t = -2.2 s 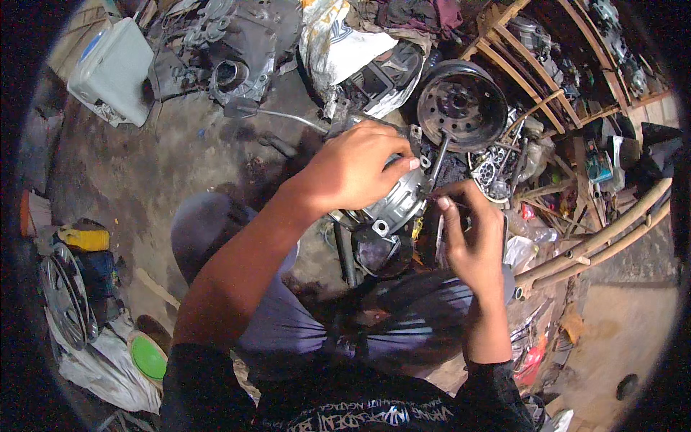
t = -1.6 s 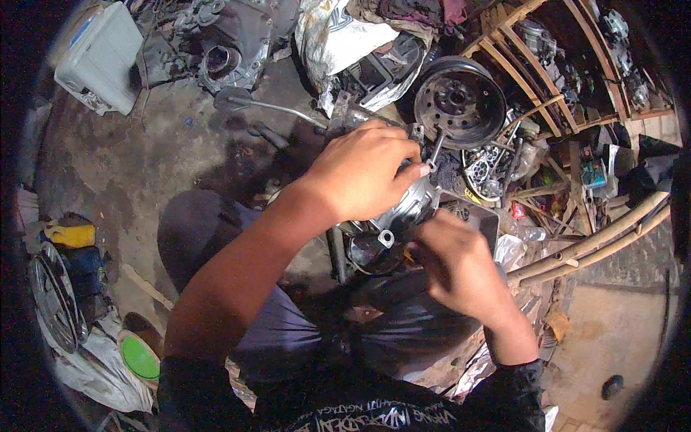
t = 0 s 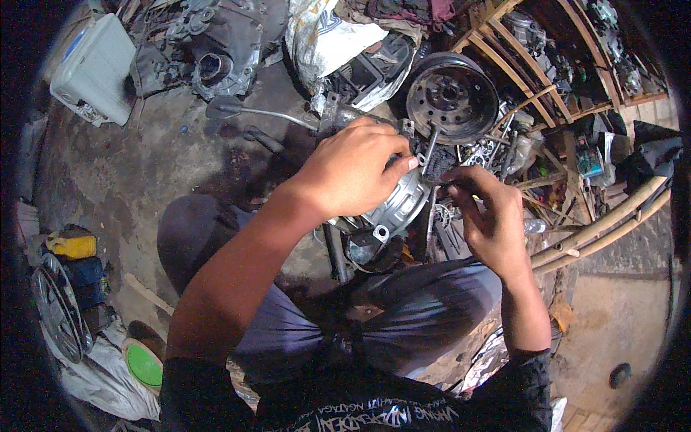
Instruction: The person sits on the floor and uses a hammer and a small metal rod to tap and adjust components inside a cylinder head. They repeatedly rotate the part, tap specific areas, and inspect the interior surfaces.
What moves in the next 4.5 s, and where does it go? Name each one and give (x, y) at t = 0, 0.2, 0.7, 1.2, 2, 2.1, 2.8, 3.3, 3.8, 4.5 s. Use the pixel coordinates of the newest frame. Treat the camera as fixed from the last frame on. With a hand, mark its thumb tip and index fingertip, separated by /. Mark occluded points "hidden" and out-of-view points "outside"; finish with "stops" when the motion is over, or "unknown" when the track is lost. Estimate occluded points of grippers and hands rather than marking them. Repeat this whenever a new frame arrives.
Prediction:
round aluminium cylinder block with five bores: (393, 199) (393, 200) (390, 199) (392, 193) (389, 184) (389, 184) (389, 188) (389, 189) (389, 190) (397, 190)
small thin metal scraper blade: (434, 183) (426, 192) (425, 182) (436, 170) (407, 205) (409, 199) (406, 229) (411, 209) (416, 200) (471, 185)
left hand: (408, 163)/(398, 155) (408, 162)/(400, 155) (408, 164)/(399, 152) (407, 160)/(400, 148) (383, 109)/(411, 139) (381, 108)/(412, 135) (395, 116)/(408, 139) (398, 121)/(405, 140) (402, 122)/(405, 140) (412, 163)/(405, 134)
right hand: (458, 194)/(453, 181) (454, 201)/(447, 187) (455, 209)/(446, 188) (453, 173)/(451, 165) (423, 214)/(428, 209) (423, 203)/(428, 199) (411, 237)/(419, 235) (416, 232)/(427, 231) (429, 218)/(434, 214) (482, 185)/(478, 188)

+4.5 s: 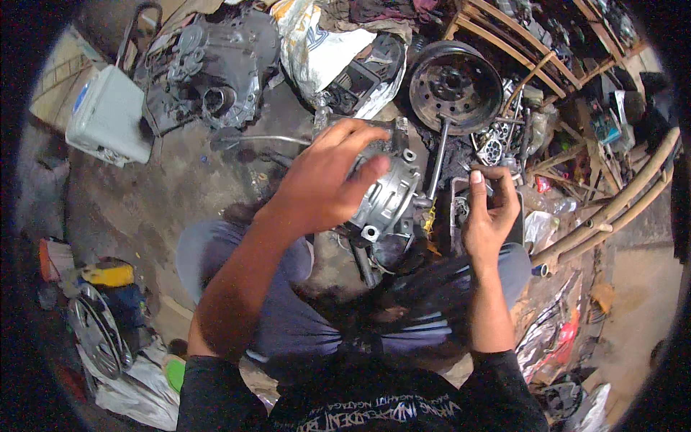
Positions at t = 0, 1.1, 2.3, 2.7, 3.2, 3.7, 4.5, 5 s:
round aluminium cylinder block with five bores: (380, 190) (349, 155) (371, 188) (367, 182) (387, 196) (387, 196) (390, 201) (399, 205)
small thin metal scraper blade: (466, 173) (473, 153) (445, 157) (434, 163) (411, 153) (414, 157) (410, 158) (425, 165)
left hand: (387, 161)/(383, 134) (328, 152)/(313, 89) (349, 190)/(345, 146) (351, 166)/(337, 140) (376, 154)/(373, 144) (353, 145)/(378, 149) (381, 158)/(393, 155) (384, 159)/(394, 157)
right hand: (477, 171)/(475, 174) (473, 148)/(468, 151) (442, 156)/(431, 151) (443, 161)/(431, 145) (431, 173)/(429, 162) (427, 175)/(433, 171) (420, 174)/(426, 165) (436, 180)/(441, 167)

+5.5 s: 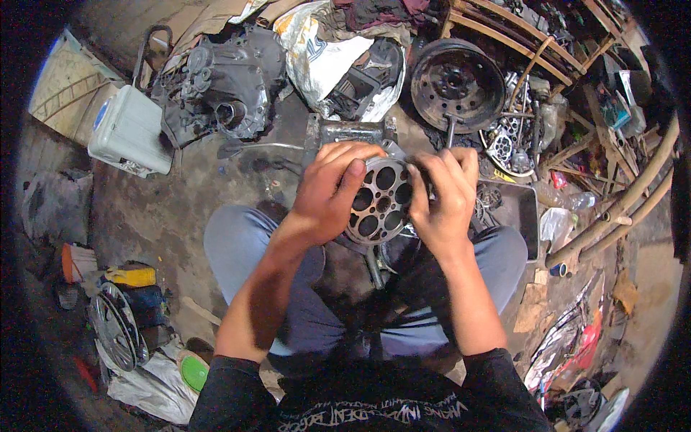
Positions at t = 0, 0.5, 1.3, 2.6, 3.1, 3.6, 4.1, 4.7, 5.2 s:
round aluminium cylinder block with five bores: (380, 200) (376, 200) (379, 196) (364, 184) (366, 185) (362, 184) (366, 188) stops
small thin metal scraper blade: (402, 158) (393, 156) (416, 205) (380, 229) (398, 218) (397, 218) (392, 222) (392, 227) (387, 230)
left hand: (362, 160)/(375, 153) (363, 160)/(376, 153) (351, 149)/(368, 147) (331, 139)/(349, 138) (329, 142)/(347, 140) (340, 154)/(340, 143) (348, 162)/(343, 145) stops
right hand: (414, 173)/(416, 159) (404, 172)/(404, 156) (425, 215)/(428, 206) (386, 236)/(390, 232) (396, 226)/(401, 222) (398, 225)/(403, 226) (391, 229)/(393, 233) (392, 230)/(393, 237) (384, 236)/(388, 242)

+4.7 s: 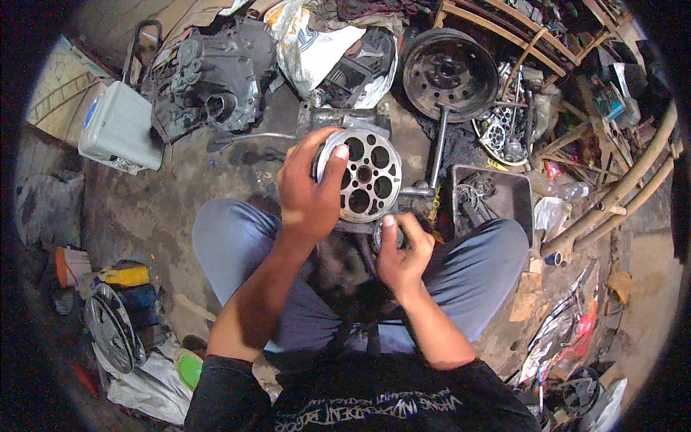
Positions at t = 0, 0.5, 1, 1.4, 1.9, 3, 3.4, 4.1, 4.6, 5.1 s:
small thin metal scraper blade: (387, 214) (381, 217) (375, 219) (402, 215) (382, 226) (416, 225) (404, 225) (397, 229) (402, 222) (400, 221)
left hand: (337, 150)/(331, 133) (341, 151)/(334, 133) (332, 148)/(326, 134) (336, 142)/(332, 131) (339, 149)/(326, 134) (367, 192)/(319, 141) (357, 193)/(333, 139) (373, 198)/(339, 136) (382, 211)/(337, 136) (378, 207)/(337, 135)
right hand: (387, 217)/(388, 224) (379, 222)/(383, 229) (383, 219)/(387, 230) (405, 216)/(403, 224) (380, 230)/(378, 234) (413, 232)/(408, 243) (405, 229)/(404, 235) (396, 229)/(394, 239) (398, 230)/(400, 236) (397, 229)/(400, 235)

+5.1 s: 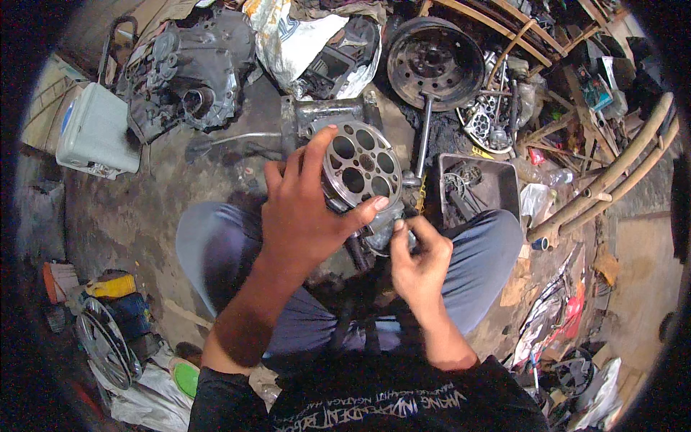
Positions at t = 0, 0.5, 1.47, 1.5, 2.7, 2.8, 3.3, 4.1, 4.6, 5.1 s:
small thin metal scraper blade: (398, 217) (382, 235) (392, 227) (398, 220) (382, 234) (396, 221) (407, 208) (408, 203) (417, 192) (401, 201)
right hand: (396, 225)/(399, 232) (387, 238)/(392, 249) (391, 230)/(396, 239) (395, 225)/(399, 235) (382, 238)/(387, 249) (392, 228)/(396, 238) (408, 217)/(408, 221) (410, 209)/(414, 218) (424, 197)/(424, 194) (408, 209)/(409, 203)

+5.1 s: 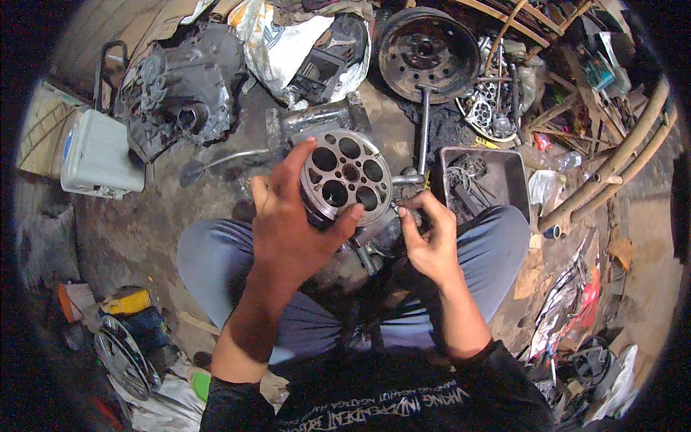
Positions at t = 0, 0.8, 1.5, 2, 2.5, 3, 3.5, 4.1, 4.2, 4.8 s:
round aluminium cylinder block with five bores: (348, 177) (349, 179) (351, 178) (357, 174) (359, 179) (362, 177) (358, 173) (353, 177) (349, 180) (342, 184)
small thin metal scraper blade: (396, 206) (420, 220) (406, 205) (393, 231) (410, 213) (396, 236) (417, 225) (384, 237) (384, 239) (370, 247)
left hand: (353, 212)/(307, 141) (357, 211)/(309, 141) (363, 210)/(312, 142) (376, 203)/(323, 135) (361, 187)/(329, 136) (365, 186)/(333, 135) (362, 186)/(324, 137) (346, 197)/(313, 141) (345, 205)/(311, 143) (341, 212)/(297, 150)
right hand: (403, 214)/(404, 208) (408, 216)/(412, 212) (414, 214)/(414, 209) (399, 237)/(396, 231) (413, 222)/(412, 216) (403, 237)/(403, 231) (420, 229)/(424, 227) (387, 240)/(391, 241) (385, 242)/(390, 242) (372, 251)/(375, 250)

